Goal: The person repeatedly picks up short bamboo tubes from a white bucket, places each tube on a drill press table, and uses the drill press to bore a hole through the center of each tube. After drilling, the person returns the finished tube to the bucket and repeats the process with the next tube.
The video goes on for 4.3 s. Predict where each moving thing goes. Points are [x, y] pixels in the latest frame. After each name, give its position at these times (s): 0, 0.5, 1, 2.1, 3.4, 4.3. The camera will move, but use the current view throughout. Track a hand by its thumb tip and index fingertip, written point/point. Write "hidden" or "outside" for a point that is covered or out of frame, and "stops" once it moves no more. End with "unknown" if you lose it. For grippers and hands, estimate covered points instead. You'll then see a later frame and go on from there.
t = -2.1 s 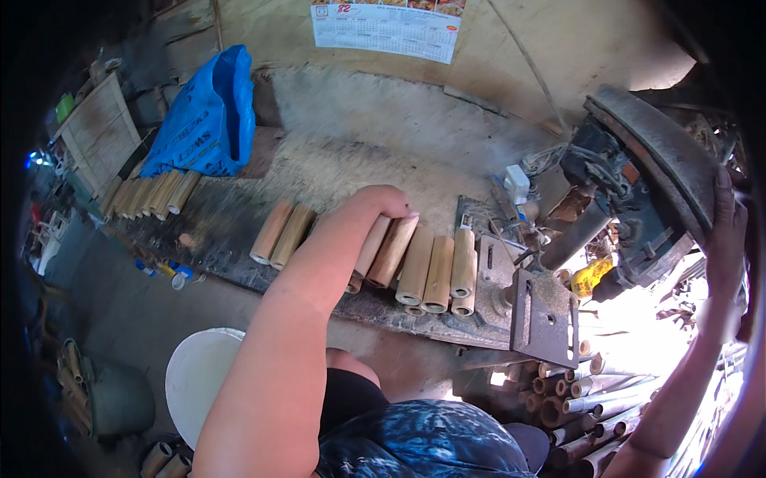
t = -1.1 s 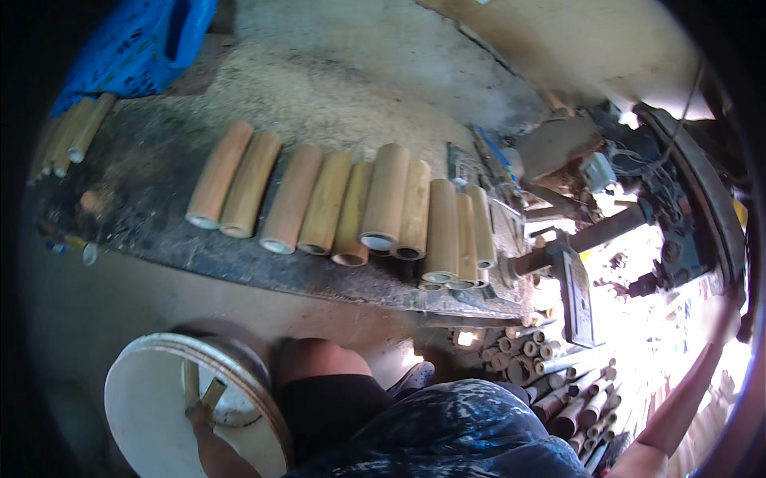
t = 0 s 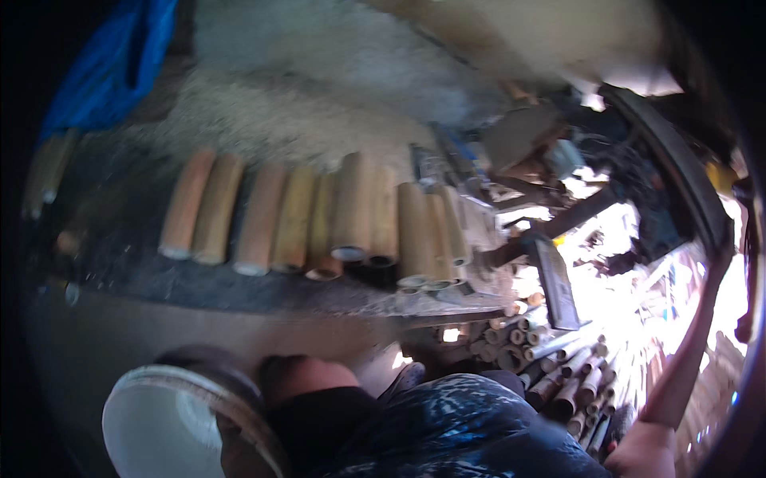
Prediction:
short pale bamboo tube: hidden [205, 429] [121, 338] [337, 254] [576, 299] [566, 283]
short tan bamboo tube: hidden [190, 412] [83, 311] [293, 210] stops
left hand: [212, 405]/[210, 397] [173, 419]/[173, 421] [73, 390]/[89, 357] [253, 279]/[248, 262] [537, 303]/[533, 262] [531, 299]/[530, 255]

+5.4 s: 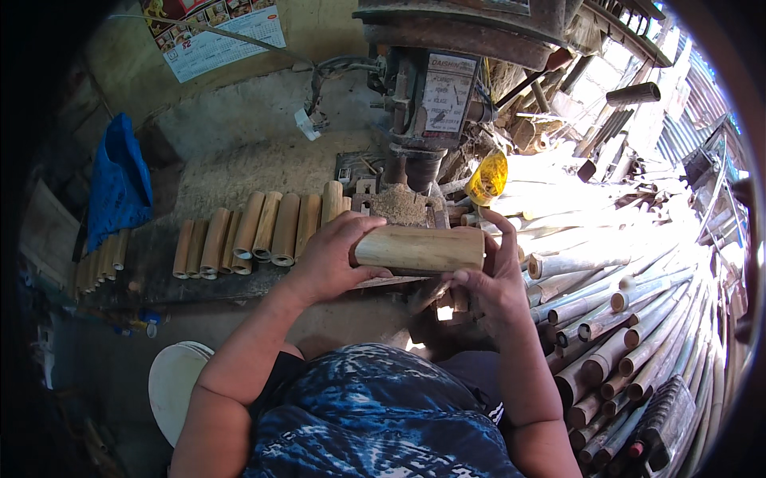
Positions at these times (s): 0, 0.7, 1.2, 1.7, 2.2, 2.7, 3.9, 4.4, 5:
short pale bamboo tube: [419, 249] [394, 224] [393, 220] [394, 219] [394, 220] [395, 221] [426, 221] [427, 220] [418, 222]
drill press feed lever: [527, 84] [527, 84] [524, 88] [523, 131] [518, 149] [491, 145] [521, 135] [503, 154] [526, 113]
left hand: [388, 279]/[384, 220] [374, 246]/[359, 210] [373, 241]/[358, 206] [373, 241]/[358, 206] [373, 241]/[358, 207] [373, 243]/[360, 207] [405, 239]/[389, 206] [407, 239]/[391, 207] [394, 237]/[378, 213]
right hand: [453, 271]/[477, 218] [474, 193]/[487, 173] [570, 49]/[558, 47] [566, 148]/[572, 154] [549, 185]/[555, 183] [486, 185]/[492, 178] [559, 160]/[558, 157] [513, 199]/[520, 197] [572, 110]/[565, 109]

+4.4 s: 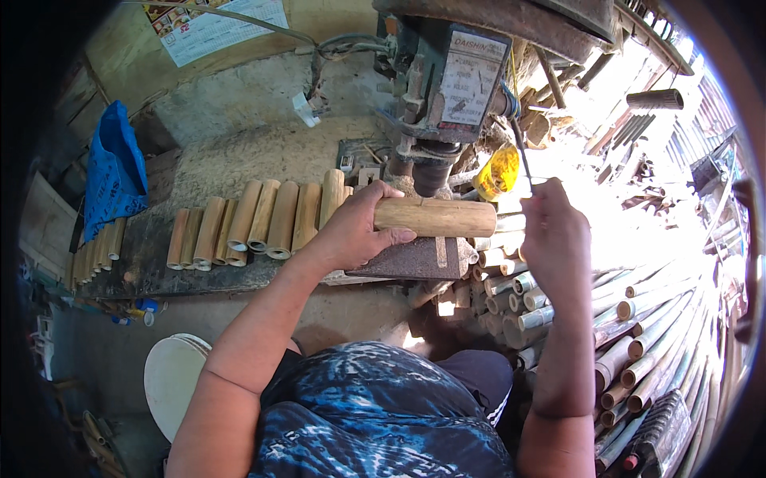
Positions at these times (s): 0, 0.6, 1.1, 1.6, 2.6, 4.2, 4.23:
short pale bamboo tube: [434, 217] [424, 219] [386, 220] [388, 217] [388, 217] [398, 216] [399, 217]
drill press feed lever: [522, 152] [552, 110] [549, 84] [551, 116] [507, 145] stops
left hand: [412, 237]/[395, 201] [398, 235]/[381, 207] [366, 246]/[358, 210] [366, 238]/[361, 210] [365, 236]/[359, 208] [377, 236]/[370, 204] [378, 236]/[370, 204]
right hand: [529, 201]/[537, 199] [603, 112]/[594, 109] [588, 54]/[588, 50] [594, 122]/[592, 121] [501, 181]/[507, 174] [512, 188]/[520, 190] [498, 182]/[507, 185]

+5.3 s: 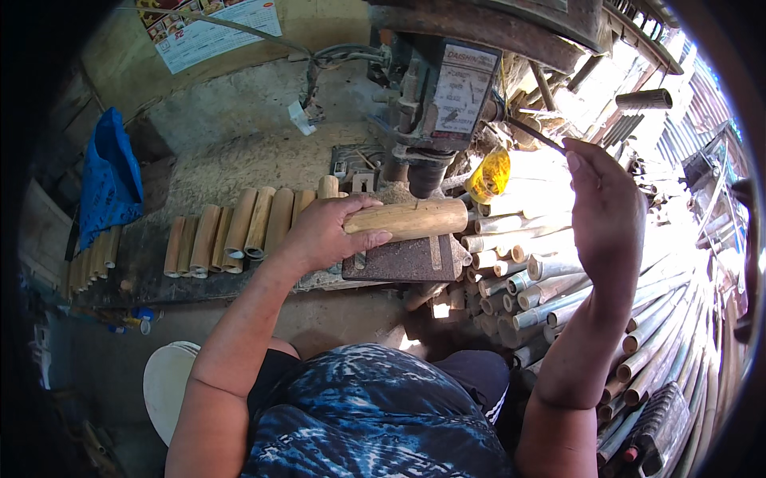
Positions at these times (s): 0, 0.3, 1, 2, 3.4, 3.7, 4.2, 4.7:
short pale bamboo tube: [405, 220] [406, 220] [409, 219] [416, 219] [429, 218] [428, 219] [431, 217] [438, 216]
drill press feed lever: [536, 135] [533, 137] [515, 152] [539, 137] [539, 132] [525, 154] [526, 150] [540, 125]
left hand: [388, 241]/[373, 208] [389, 241]/[374, 209] [386, 240]/[377, 204] [398, 239]/[389, 206] [413, 238]/[398, 204] [413, 238]/[400, 204] [414, 240]/[401, 203] [424, 239]/[404, 200]
right hand: [575, 158]/[571, 152] [570, 165]/[566, 158] [521, 203]/[524, 189] [580, 161]/[575, 151] [581, 148]/[576, 140] [547, 200]/[548, 200] [550, 199]/[546, 198] [583, 128]/[578, 118]

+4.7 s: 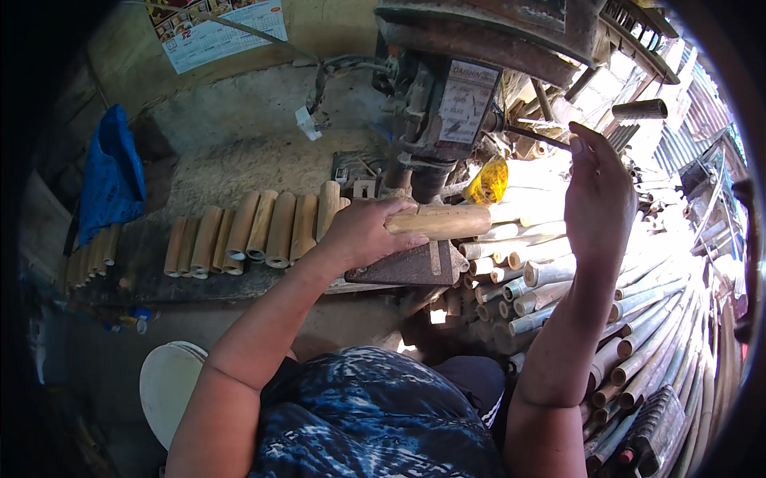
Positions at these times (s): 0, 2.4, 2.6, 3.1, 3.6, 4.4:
short pale bamboo tube: [437, 222] [219, 396] hidden hidden hidden hidden
short tan bamboo tube: [206, 239] [206, 239] [208, 237] [195, 241] [359, 254] [396, 229]
drill press feed lever: [537, 136] hidden hidden hidden [535, 102] [541, 104]
left hand: [424, 244]/[405, 207] [194, 292]/[177, 280] [221, 261]/[196, 241] [179, 268]/[175, 256] [312, 277]/[312, 239] [374, 255]/[367, 217]

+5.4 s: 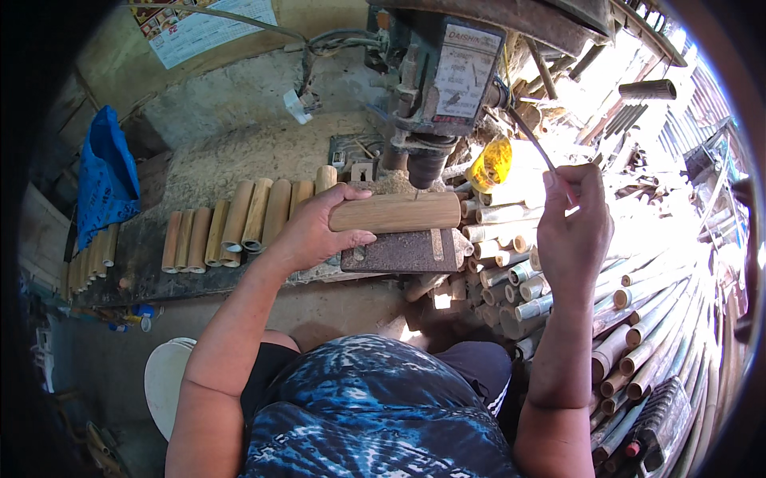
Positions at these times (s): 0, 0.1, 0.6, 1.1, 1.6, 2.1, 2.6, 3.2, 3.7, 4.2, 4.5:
short tan bamboo tube: [395, 214] [395, 213] [395, 212] [397, 210] [418, 213] [430, 211] [430, 210] [432, 210] [411, 213] [399, 215] [388, 212]
drill press feed lever: [534, 142] [531, 141] [519, 144] [500, 137] [546, 100] [543, 117] [517, 146] [513, 142] [541, 81] stops
left hand: [373, 241]/[366, 199] [372, 241]/[366, 198] [373, 240]/[366, 198] [374, 239]/[365, 198] [395, 239]/[387, 197] [411, 235]/[403, 195] [409, 236]/[404, 197] [409, 234]/[404, 195] [388, 240]/[382, 200] [373, 240]/[370, 201] [363, 234]/[361, 197]
right hand: [551, 175]/[560, 177] [548, 178]/[558, 180] [527, 183]/[535, 188] [492, 165]/[509, 166] [589, 93]/[593, 102] [584, 132]/[590, 139] [522, 189]/[536, 190] [512, 182]/[531, 178] [588, 63]/[576, 45] [589, 64]/[580, 50] [597, 69]/[583, 56]

